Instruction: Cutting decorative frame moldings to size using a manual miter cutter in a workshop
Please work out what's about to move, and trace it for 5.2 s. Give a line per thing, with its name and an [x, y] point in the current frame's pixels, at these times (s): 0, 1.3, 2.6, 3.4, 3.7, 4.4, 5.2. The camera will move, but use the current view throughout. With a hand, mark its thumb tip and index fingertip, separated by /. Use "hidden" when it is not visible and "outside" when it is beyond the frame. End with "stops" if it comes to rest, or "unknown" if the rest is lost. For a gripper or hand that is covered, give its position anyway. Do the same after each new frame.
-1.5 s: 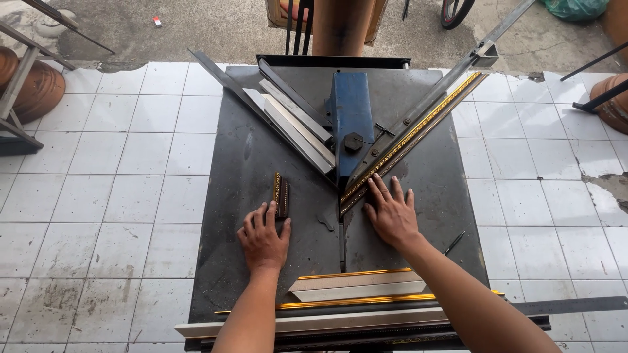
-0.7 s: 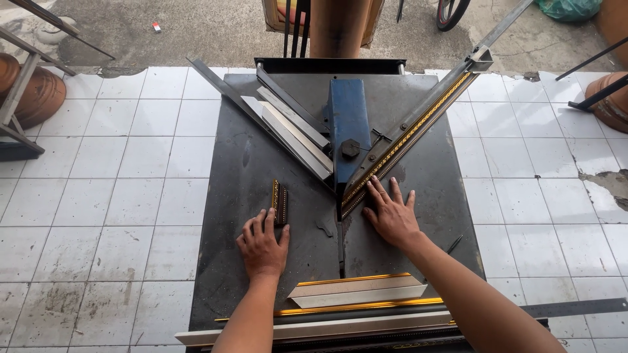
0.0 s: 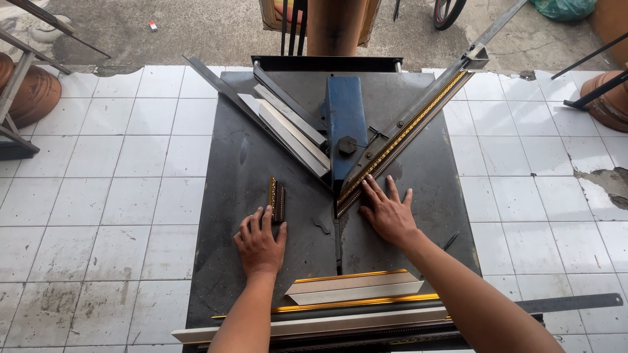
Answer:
long black and gold frame molding: [404, 139] [401, 121] [404, 136] [403, 137] [403, 136] [403, 136] [401, 112]
left hand: [284, 225]/[270, 209] [284, 203]/[270, 189] [283, 220]/[270, 205] [283, 220]/[270, 206] [283, 220]/[271, 206] [283, 221]/[271, 206] [284, 194]/[273, 180]
right hand: [362, 209]/[363, 182] [368, 190]/[360, 162] [372, 209]/[364, 177] [372, 211]/[364, 177] [372, 211]/[364, 177] [374, 210]/[363, 178] [371, 179]/[361, 155]

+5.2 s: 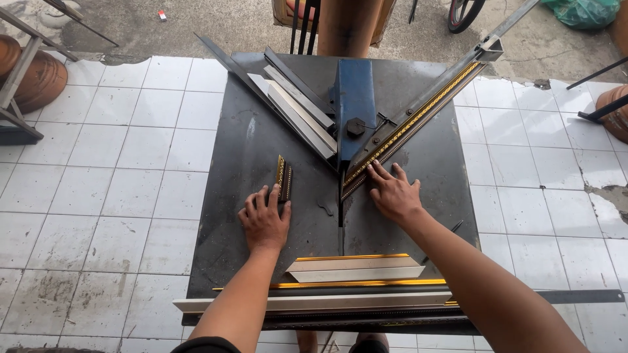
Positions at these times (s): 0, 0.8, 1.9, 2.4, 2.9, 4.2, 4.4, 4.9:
long black and gold frame molding: [413, 126] [414, 150] [410, 142] [421, 137] [427, 131] stops
metal sliding length stop: [490, 49] [490, 49] [490, 49] [490, 49] [484, 77] [482, 73] [484, 70] [485, 69]
left hand: [287, 205]/[276, 190] [283, 231]/[273, 214] [433, 143]/[426, 135] [441, 144]/[435, 142] [441, 142]/[434, 141] [443, 145]/[437, 143] [443, 144]/[437, 141] [441, 149]/[437, 145]
right hand: [377, 194]/[368, 168] [385, 212]/[368, 192] [356, 250]/[364, 222] [498, 119]/[490, 124] [470, 72]/[480, 71] [488, 49]/[477, 49] [486, 54]/[473, 53] [489, 57]/[486, 47]

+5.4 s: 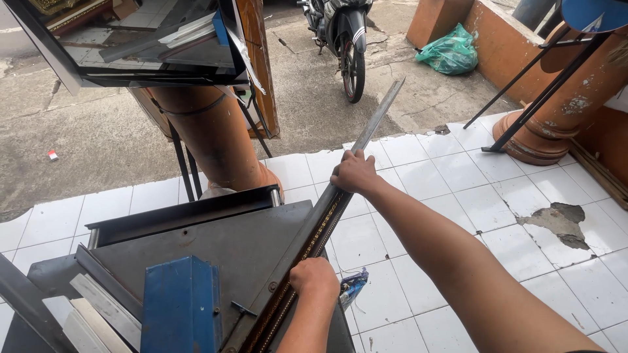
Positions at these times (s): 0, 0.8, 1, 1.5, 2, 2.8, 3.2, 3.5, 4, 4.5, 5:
long black and gold frame molding: [300, 269] [300, 269] [300, 268] [299, 270] [301, 267] [301, 266] [300, 268] [302, 266] [284, 293] [280, 304] [269, 321]
left hand: [322, 286]/[322, 281] [321, 283]/[320, 278] [322, 284]/[321, 279] [324, 285]/[322, 280] [319, 284]/[321, 280] [323, 283]/[324, 276] [325, 283]/[325, 280] [324, 283]/[325, 278] [318, 316]/[304, 294] outside outside
right hand: [331, 177]/[334, 178] [331, 182]/[336, 174] [318, 183]/[336, 171] [336, 178]/[337, 175] [348, 163]/[352, 165] [344, 164]/[350, 165] [344, 163]/[341, 160] [334, 178]/[340, 176] [309, 268]/[322, 248] [268, 342]/[287, 305] outside/[267, 325]

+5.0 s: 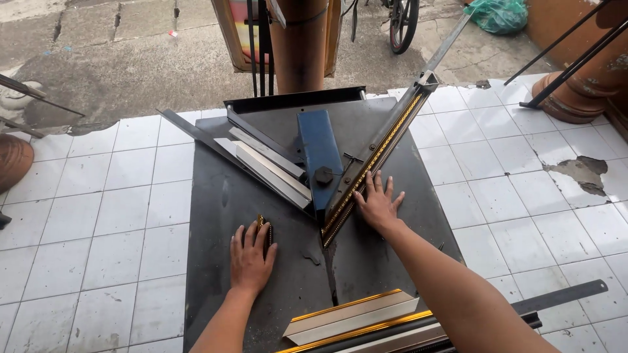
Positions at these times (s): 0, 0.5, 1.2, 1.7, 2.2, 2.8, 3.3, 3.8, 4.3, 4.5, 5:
long black and gold frame molding: [374, 165] [373, 163] [372, 152] [370, 147] [374, 159] [374, 159] [374, 158] [367, 131] [371, 153] [373, 158] [382, 156]
left hand: [274, 244]/[268, 225] [274, 246]/[268, 224] [274, 230]/[269, 210] [273, 223]/[269, 204] [273, 239]/[270, 219] [273, 240]/[270, 220] [274, 239]/[270, 220] [270, 205]/[267, 188] [274, 231]/[268, 208] [264, 220]/[232, 205] [405, 169]/[403, 154]
right hand: [354, 191]/[368, 172] [356, 193]/[370, 170] [347, 182]/[366, 159] [347, 177]/[365, 153] [349, 191]/[368, 166] [350, 192]/[369, 167] [349, 192]/[369, 167] [341, 162]/[360, 140] [347, 184]/[366, 160] [354, 184]/[366, 166] [373, 191]/[375, 184]

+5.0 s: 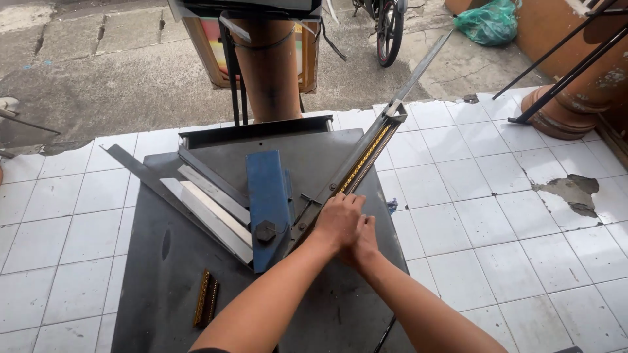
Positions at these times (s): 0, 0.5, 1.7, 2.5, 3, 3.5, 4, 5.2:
long black and gold frame molding: [341, 200] [350, 187] [360, 164] [358, 162] stops
left hand: [363, 217]/[362, 200] [368, 180]/[364, 177] [364, 162]/[364, 165] [364, 165]/[362, 164] [366, 164]/[362, 163] [366, 165]/[362, 165] [365, 166]/[363, 166] [368, 162]/[365, 164]
right hand: [332, 238]/[336, 228] [341, 232]/[342, 233] [378, 114]/[385, 112] [376, 113]/[380, 110] [383, 100]/[394, 99] [382, 100]/[392, 97] [381, 96]/[385, 89] [383, 115]/[386, 103]

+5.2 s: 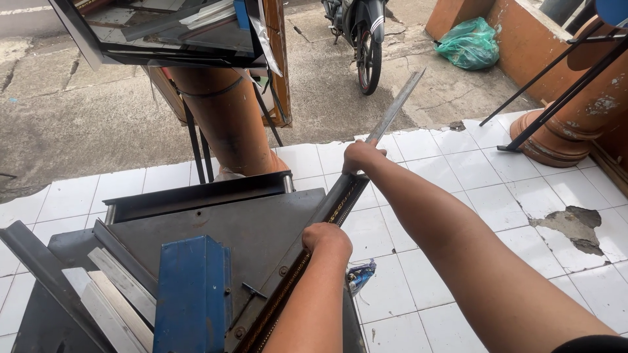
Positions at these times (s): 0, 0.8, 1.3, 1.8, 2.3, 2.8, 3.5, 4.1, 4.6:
long black and gold frame molding: [311, 253] [310, 253] [298, 274] [266, 323] [266, 320] [264, 258] [279, 305] stops
left hand: [329, 243]/[326, 242] [331, 245]/[327, 243] [320, 253]/[320, 236] outside outside outside outside outside outside
right hand: [350, 174]/[355, 159] [357, 164]/[366, 160] [348, 221]/[356, 218] outside/[260, 342] outside [245, 326]/[247, 292] outside outside outside

